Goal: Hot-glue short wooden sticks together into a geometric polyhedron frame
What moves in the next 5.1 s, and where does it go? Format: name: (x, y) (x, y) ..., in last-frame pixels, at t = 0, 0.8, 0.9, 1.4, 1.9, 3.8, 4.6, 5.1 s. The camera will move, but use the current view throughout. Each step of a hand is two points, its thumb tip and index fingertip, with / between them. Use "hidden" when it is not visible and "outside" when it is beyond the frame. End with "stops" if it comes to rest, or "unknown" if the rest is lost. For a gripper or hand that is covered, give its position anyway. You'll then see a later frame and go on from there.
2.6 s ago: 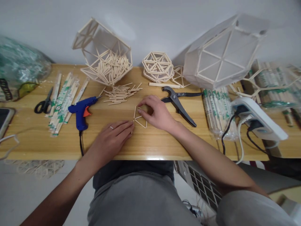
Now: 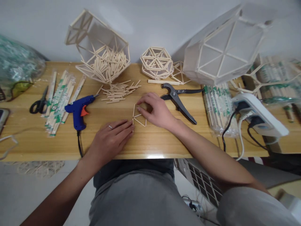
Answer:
blue hot glue gun: (79, 109) (79, 109) (79, 109) (79, 109) (79, 109) (77, 106) (85, 93) (92, 81)
left hand: (130, 135)/(135, 129) (130, 135)/(134, 130) (129, 134)/(134, 129) (129, 134)/(134, 129) (129, 134)/(134, 129) (77, 120)/(76, 125) unknown
right hand: (138, 108)/(137, 107) (138, 108)/(137, 107) (138, 108)/(137, 107) (138, 108)/(137, 107) (138, 108)/(137, 107) (128, 119)/(120, 105) (128, 119)/(121, 107) (136, 107)/(130, 101)

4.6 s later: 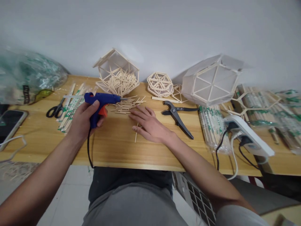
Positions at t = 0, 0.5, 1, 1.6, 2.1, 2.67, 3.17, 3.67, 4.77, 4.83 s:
blue hot glue gun: (101, 104) (110, 96) (117, 101) (117, 102) (114, 100) (116, 102) (117, 102) (117, 102) hidden hidden
short wooden stick: hidden hidden hidden (140, 113) (146, 105) (146, 106) (146, 107) (146, 106) (145, 109) (145, 109)
right hand: (132, 129)/(127, 118) (141, 119)/(136, 113) (141, 118)/(135, 112) (143, 112)/(141, 114) (150, 107)/(144, 106) (149, 108)/(144, 109) (149, 108)/(144, 110) (149, 108)/(144, 109) (145, 112)/(146, 112) (146, 112)/(146, 112)

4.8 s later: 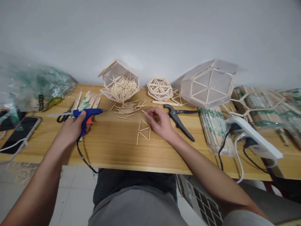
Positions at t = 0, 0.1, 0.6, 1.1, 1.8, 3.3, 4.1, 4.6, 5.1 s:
short wooden stick: (146, 113) (146, 113) (145, 116) (144, 123) (143, 130) (145, 142) stops
right hand: (146, 115)/(147, 116) (146, 115)/(147, 116) (143, 120)/(144, 119) (142, 129)/(143, 127) (143, 129)/(142, 126) (143, 121)/(143, 121) stops

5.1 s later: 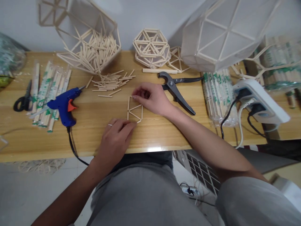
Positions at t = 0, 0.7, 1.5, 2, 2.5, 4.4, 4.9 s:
blue hot glue gun: (64, 103) (64, 103) (66, 103) (48, 113) hidden (85, 130) (109, 106)
left hand: (130, 129)/(135, 126) (131, 129)/(135, 127) (79, 116)/(68, 122) (70, 125)/(66, 121) unknown
right hand: (133, 98)/(132, 98) (133, 98)/(132, 98) (132, 105)/(132, 106) (139, 125)/(136, 121) (135, 129)/(130, 126) (133, 128)/(126, 121) (134, 127)/(129, 119)

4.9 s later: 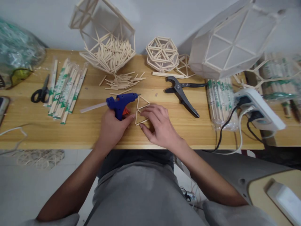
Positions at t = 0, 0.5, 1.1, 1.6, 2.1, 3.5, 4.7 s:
right hand: (142, 125)/(138, 116) (142, 125)/(138, 118) (142, 125)/(140, 121) (143, 124)/(141, 119) (143, 124)/(141, 120) (144, 123)/(141, 124) (148, 123)/(143, 117)

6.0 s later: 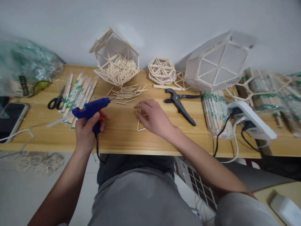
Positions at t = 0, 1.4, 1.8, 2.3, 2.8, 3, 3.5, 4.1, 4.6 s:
blue hot glue gun: (92, 111) (105, 115) (105, 115) (106, 115) (106, 115) (106, 115) (96, 113) (86, 110) (89, 106)
short wooden stick: hidden (133, 109) (133, 109) (133, 109) (134, 109) (134, 109) (143, 104) (142, 104) (140, 110)
left hand: (100, 114)/(102, 118) (108, 116)/(111, 126) (109, 117)/(112, 126) stops
right hand: (138, 112)/(133, 110) (140, 110)/(136, 110) (139, 111)/(135, 110) (139, 111)/(135, 111) (139, 111)/(135, 110) (139, 111)/(135, 111) (143, 106)/(140, 105) (139, 107)/(140, 106) (135, 114)/(140, 112)

